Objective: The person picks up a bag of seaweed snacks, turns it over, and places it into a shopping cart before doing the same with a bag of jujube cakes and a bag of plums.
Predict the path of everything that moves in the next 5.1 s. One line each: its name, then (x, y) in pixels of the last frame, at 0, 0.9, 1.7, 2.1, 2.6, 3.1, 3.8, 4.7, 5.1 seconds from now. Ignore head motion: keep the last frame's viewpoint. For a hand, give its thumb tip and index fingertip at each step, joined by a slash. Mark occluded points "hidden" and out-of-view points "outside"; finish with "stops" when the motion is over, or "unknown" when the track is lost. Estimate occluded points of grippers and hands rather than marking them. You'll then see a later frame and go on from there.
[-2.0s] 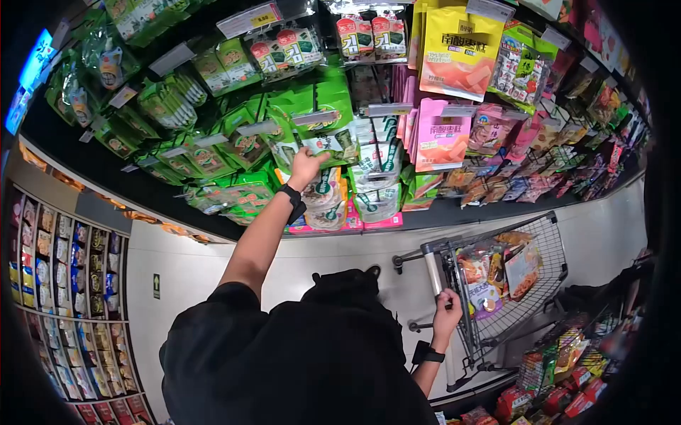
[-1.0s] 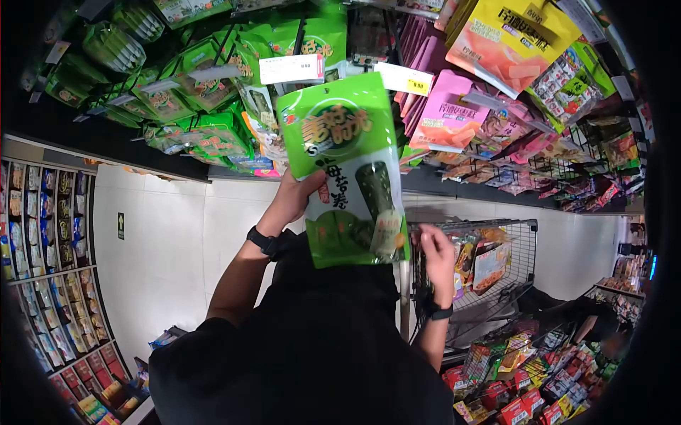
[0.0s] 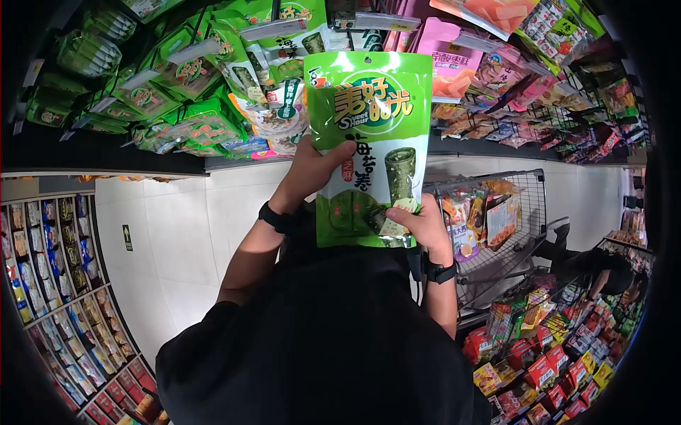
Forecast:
green seaweed snack bag: (368, 149) (366, 147) (364, 155) (365, 153) (365, 154) (367, 158) (479, 191) (473, 225) (473, 225)
left hand: (352, 143)/(355, 143) (356, 138)/(357, 131) (353, 136)/(355, 132) (360, 141)/(361, 134) (363, 139)/(364, 134) (363, 138)/(366, 137) (385, 189)/(383, 187) (328, 113)/(332, 112) (343, 95)/(344, 95)
right hand: (388, 213)/(387, 206) (391, 208)/(390, 203) (391, 196)/(385, 198) (392, 196)/(387, 198) (393, 196)/(387, 196) (392, 198)/(386, 199) (475, 224)/(473, 219) (454, 230)/(454, 234) (435, 223)/(435, 229)

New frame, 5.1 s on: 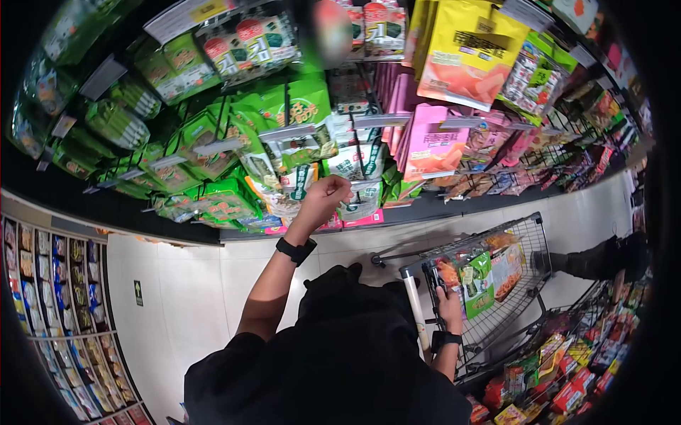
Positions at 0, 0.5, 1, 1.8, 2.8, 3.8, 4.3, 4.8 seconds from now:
pink jujube cake bag: (437, 143) (435, 143) (435, 150) (483, 200) (521, 225) (523, 240) stops
left hand: (348, 188)/(349, 187) (419, 170)/(414, 166) (432, 178)/(431, 176) (469, 226)/(465, 207) (516, 240)/(513, 232) (509, 271)/(509, 255) (516, 273)/(518, 259) (515, 262)/(512, 257)
right hand: (439, 288)/(440, 293) (437, 280)/(434, 285) (456, 271)/(452, 276) (493, 258)/(491, 257) (529, 252)/(528, 242) (524, 271)/(527, 260) stops

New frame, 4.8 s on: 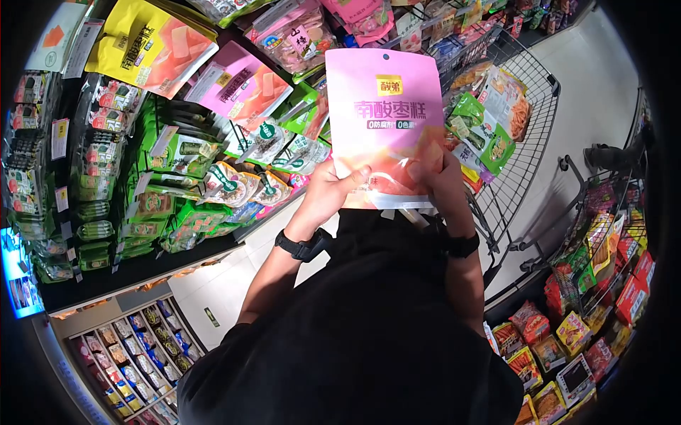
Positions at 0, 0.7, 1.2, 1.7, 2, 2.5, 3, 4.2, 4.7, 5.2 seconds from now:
pink jujube cake bag: (387, 129) (401, 129) (409, 130) (411, 129) (412, 128) (417, 116) (350, 112) (376, 128) (397, 155) (406, 169)
left hand: (366, 170)/(370, 163) (362, 158)/(377, 161) (367, 157)/(381, 160) (369, 154)/(383, 157) (370, 156)/(384, 160) (368, 154)/(341, 120) (337, 162)/(350, 137) (334, 134)/(372, 125) (396, 182)/(397, 142) (398, 200)/(409, 169)
right hand: (413, 169)/(417, 148) (421, 164)/(426, 148) (425, 166)/(429, 151) (425, 163)/(429, 150) (428, 164)/(430, 151) (428, 157)/(434, 143) (402, 183)/(399, 169) (411, 177)/(430, 131) (414, 197)/(414, 136) (409, 175)/(407, 154)

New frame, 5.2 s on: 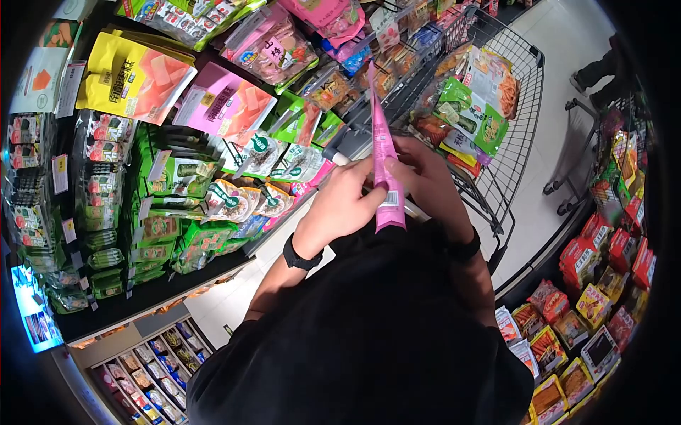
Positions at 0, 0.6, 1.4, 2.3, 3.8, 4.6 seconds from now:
pink jujube cake bag: (386, 159) (380, 155) (391, 170) (397, 177) (390, 177) (391, 171)
left hand: (382, 191)/(390, 160) (364, 139)/(384, 144) (360, 164)/(395, 160) (364, 189)/(394, 198) (356, 200)/(391, 189) (358, 197)/(395, 183)
right hand: (390, 166)/(387, 145) (389, 147)/(384, 158) (411, 169)/(398, 206) (432, 179)/(405, 211) (435, 190)/(392, 211) (435, 181)/(399, 208)

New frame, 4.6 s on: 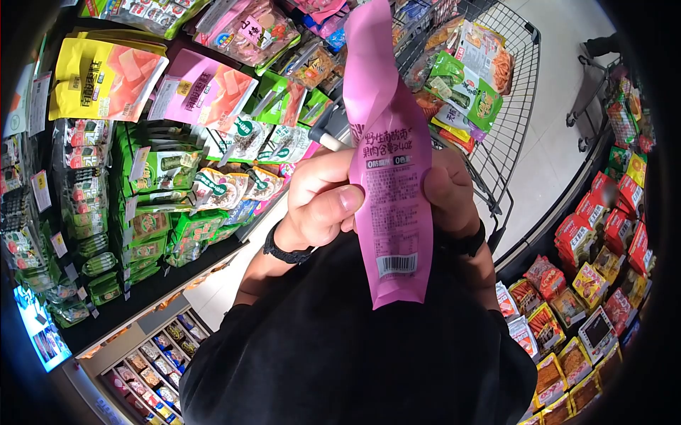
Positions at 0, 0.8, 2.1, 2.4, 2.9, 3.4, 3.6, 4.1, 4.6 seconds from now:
pink jujube cake bag: (387, 163) (403, 151) (397, 153) (398, 160) (390, 170) (390, 172) (387, 173) (390, 169) (392, 163)
left hand: (350, 195)/(391, 175) (369, 177)/(404, 163) (367, 184)/(398, 164) (364, 196)/(394, 182) (360, 223)/(378, 201) (352, 217)/(378, 197) (342, 216)/(377, 193) (341, 209)/(382, 189) (345, 202)/(383, 187)
right hand: (440, 175)/(397, 203) (454, 164)/(410, 192) (445, 165)/(403, 190) (448, 171)/(403, 193) (430, 193)/(386, 198) (429, 208)/(393, 209) (426, 209)/(393, 211) (427, 205)/(397, 213) (430, 198)/(399, 209)

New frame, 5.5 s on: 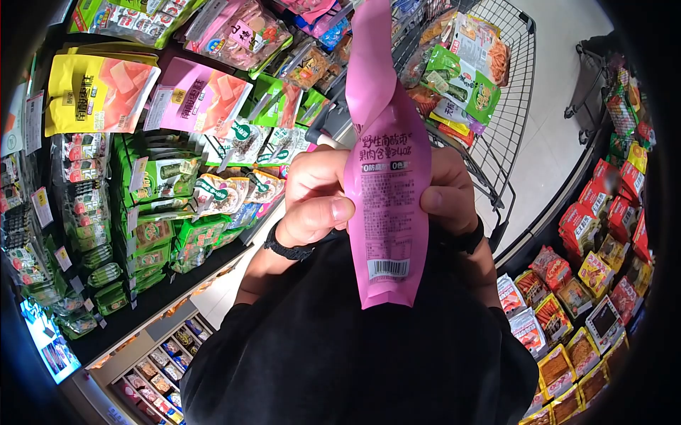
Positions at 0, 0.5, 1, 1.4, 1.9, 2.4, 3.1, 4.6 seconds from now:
pink jujube cake bag: (386, 163) (388, 163) (392, 164) (390, 167) (386, 173) (383, 179) (389, 181) (392, 170)
left hand: (339, 206)/(373, 190) (339, 207)/(375, 191) (343, 208)/(377, 192) (343, 209)/(374, 195) (339, 216)/(369, 199) (335, 222)/(370, 202) (343, 222)/(378, 204) (344, 210)/(379, 194)
right hand: (424, 196)/(397, 210) (424, 197)/(396, 208) (430, 197)/(399, 209) (429, 200)/(397, 210) (423, 206)/(392, 215) (419, 210)/(389, 220) (428, 211)/(397, 221) (430, 201)/(398, 210)

